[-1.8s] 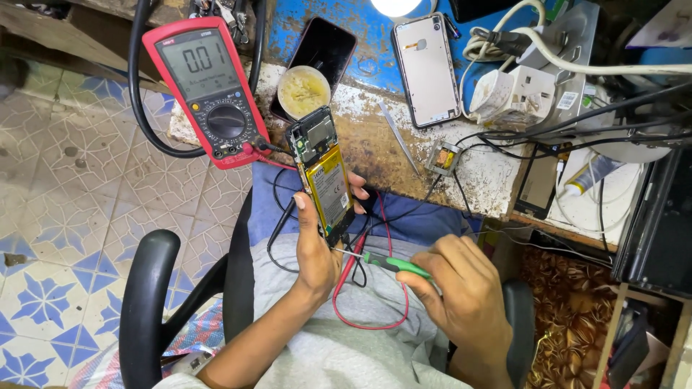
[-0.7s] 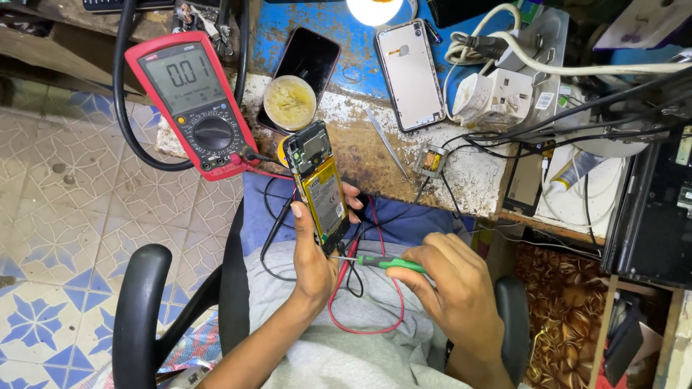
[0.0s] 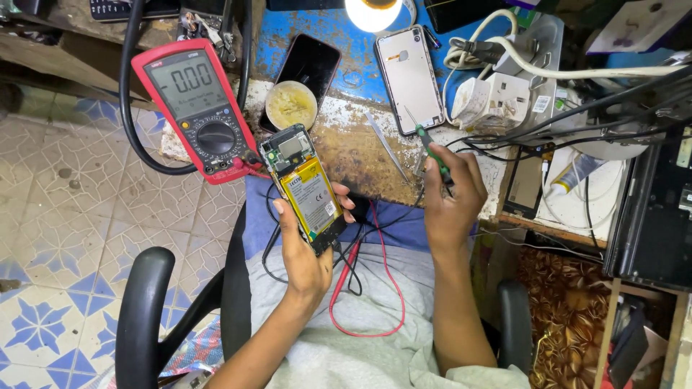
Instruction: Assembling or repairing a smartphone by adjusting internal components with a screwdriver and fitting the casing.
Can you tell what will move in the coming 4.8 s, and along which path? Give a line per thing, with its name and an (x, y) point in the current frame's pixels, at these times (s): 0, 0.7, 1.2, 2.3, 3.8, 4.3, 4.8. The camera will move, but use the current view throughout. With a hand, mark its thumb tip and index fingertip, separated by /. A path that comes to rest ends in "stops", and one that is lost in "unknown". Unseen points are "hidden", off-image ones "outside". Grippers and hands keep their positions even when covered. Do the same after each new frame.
opened smartphone with yellow battery: (304, 188) (299, 189) (297, 193) (293, 195) (302, 200) (307, 201) (311, 201)
green and black screwdriver: (430, 150) (432, 158) (397, 257) stops
left hand: (271, 202)/(323, 176) (269, 201)/(317, 174) (261, 202)/(322, 168) (259, 202)/(320, 170) (274, 213)/(328, 187) (283, 218)/(338, 202) (290, 216)/(343, 204)
right hand: (435, 159)/(433, 145) (439, 171)/(437, 157) (427, 262)/(419, 257) (431, 258)/(424, 252) (424, 260)/(418, 257) (412, 271)/(416, 260) (403, 272)/(409, 259)

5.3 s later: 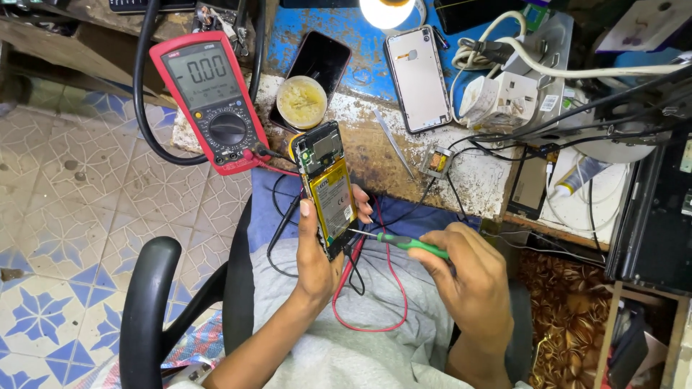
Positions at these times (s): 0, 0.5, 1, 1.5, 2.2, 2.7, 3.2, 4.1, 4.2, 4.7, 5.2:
green and black screwdriver: (407, 243) (403, 239) (403, 239) (409, 236) (410, 240) (414, 238) (450, 155) (445, 157) (448, 167) (414, 260) (398, 260)
left hand: (304, 202)/(355, 190) (299, 203)/(351, 190) (302, 202)/(352, 188) (308, 204)/(358, 192) (310, 203)/(359, 195) (311, 198)/(357, 178) (303, 195)/(344, 171) (303, 193)/(342, 172) (300, 191)/(342, 172) (294, 188)/(349, 169) (294, 189)/(352, 170)
right hand: (409, 254)/(426, 244) (414, 241)/(432, 249) (412, 250)/(423, 238) (418, 242)/(433, 237) (412, 250)/(424, 239) (418, 237)/(426, 230) (457, 161)/(455, 151) (451, 162)/(448, 151) (458, 174)/(457, 164) (436, 272)/(436, 266) (418, 272)/(416, 267)

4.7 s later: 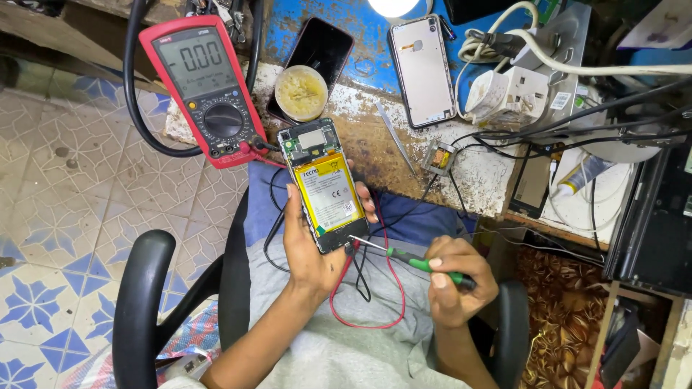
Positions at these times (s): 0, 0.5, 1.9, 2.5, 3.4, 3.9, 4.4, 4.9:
green and black screwdriver: (413, 260) (397, 261) (395, 262) (398, 260) (400, 257) (394, 264) (399, 255) (400, 255)
left hand: (290, 184)/(348, 165) (290, 185)/(351, 166) (291, 188)/(351, 167) (292, 191)/(349, 169) (297, 200)/(351, 179) (298, 205)/(352, 191) (305, 204)/(359, 194) (310, 206)/(363, 195)
right hand: (436, 274)/(436, 267) (417, 274)/(415, 268) (416, 276)/(412, 275) (420, 271)/(416, 266) (427, 261)/(418, 256) (405, 279)/(411, 267) (410, 270)/(421, 255) (413, 266)/(433, 270)

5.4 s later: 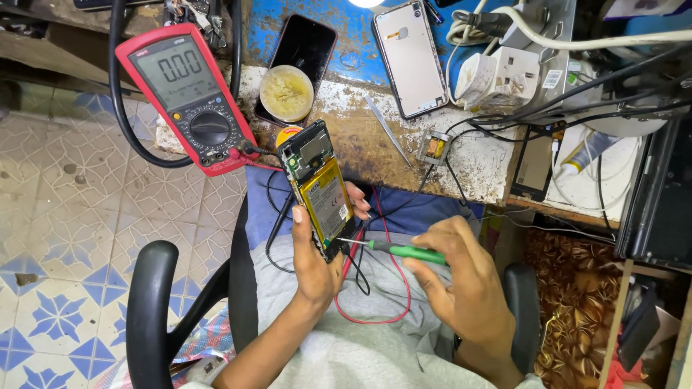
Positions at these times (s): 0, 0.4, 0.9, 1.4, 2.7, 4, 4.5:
green and black screwdriver: (395, 250) (393, 245) (390, 245) (389, 244) (422, 141) (419, 255) (415, 255)
left hand: (296, 208)/(348, 189) (297, 205)/(350, 191) (296, 199)/(348, 185) (294, 199)/(346, 187) (287, 196)/(333, 172) (273, 189)/(338, 163) (274, 189)/(338, 163)
right hand: (407, 262)/(418, 242) (407, 256)/(421, 242) (403, 258)/(415, 244) (399, 257)/(414, 245) (424, 157)/(422, 135) (446, 269)/(445, 266) (441, 269)/(440, 266)

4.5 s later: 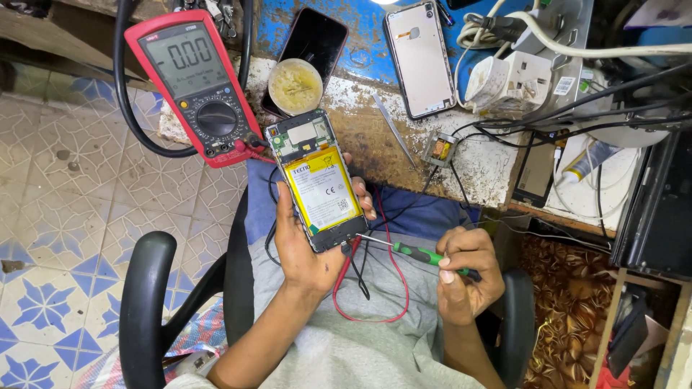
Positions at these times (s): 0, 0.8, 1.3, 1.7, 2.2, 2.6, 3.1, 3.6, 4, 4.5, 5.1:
opened smartphone with yellow battery: (317, 180) (317, 182) (330, 189) (339, 192) (337, 191) (338, 192) (339, 192) (337, 192) (338, 191) (324, 186) (322, 187)
green and black screwdriver: (419, 254) (413, 257) (423, 241) (423, 225) (420, 226) (423, 226) (424, 223) (424, 219) (426, 219) (421, 265) (416, 263)
left hand: (281, 182)/(346, 159) (282, 183)/(347, 160) (302, 185)/(360, 169) (311, 188)/(379, 176) (316, 189)/(376, 175) (321, 193)/(378, 176) (327, 199)/(377, 175) (326, 197)/(376, 174) (324, 198)/(374, 172) (301, 190)/(357, 164) (302, 192)/(356, 165)
right hand: (445, 269)/(444, 266) (439, 269)/(436, 269) (448, 262)/(446, 260) (444, 251)/(436, 246) (439, 253)/(430, 246) (443, 254)/(435, 244) (446, 249)/(438, 240) (446, 243)/(437, 233) (449, 246)/(444, 233) (454, 277)/(448, 271) (447, 274)/(440, 269)

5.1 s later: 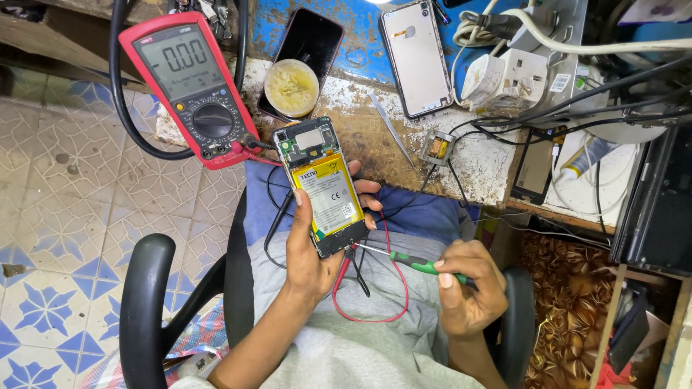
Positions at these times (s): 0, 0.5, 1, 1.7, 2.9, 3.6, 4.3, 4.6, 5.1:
green and black screwdriver: (415, 263) (414, 261) (404, 255) (408, 254) (401, 252) (406, 245) (407, 245) (404, 241) (400, 240)
left hand: (300, 193)/(354, 165) (301, 194)/(354, 165) (309, 202)/(348, 162) (320, 205)/(359, 167) (309, 196)/(352, 160) (312, 197)/(354, 162) (318, 195)/(359, 163) (314, 191)/(353, 161) (304, 191)/(348, 158)
right hand: (446, 273)/(439, 268) (442, 272)/(437, 268) (416, 271)/(421, 256) (433, 264)/(427, 253) (418, 266)/(415, 255) (413, 258)/(430, 249) (416, 250)/(441, 260) (408, 251)/(430, 248) (405, 250)/(438, 257)

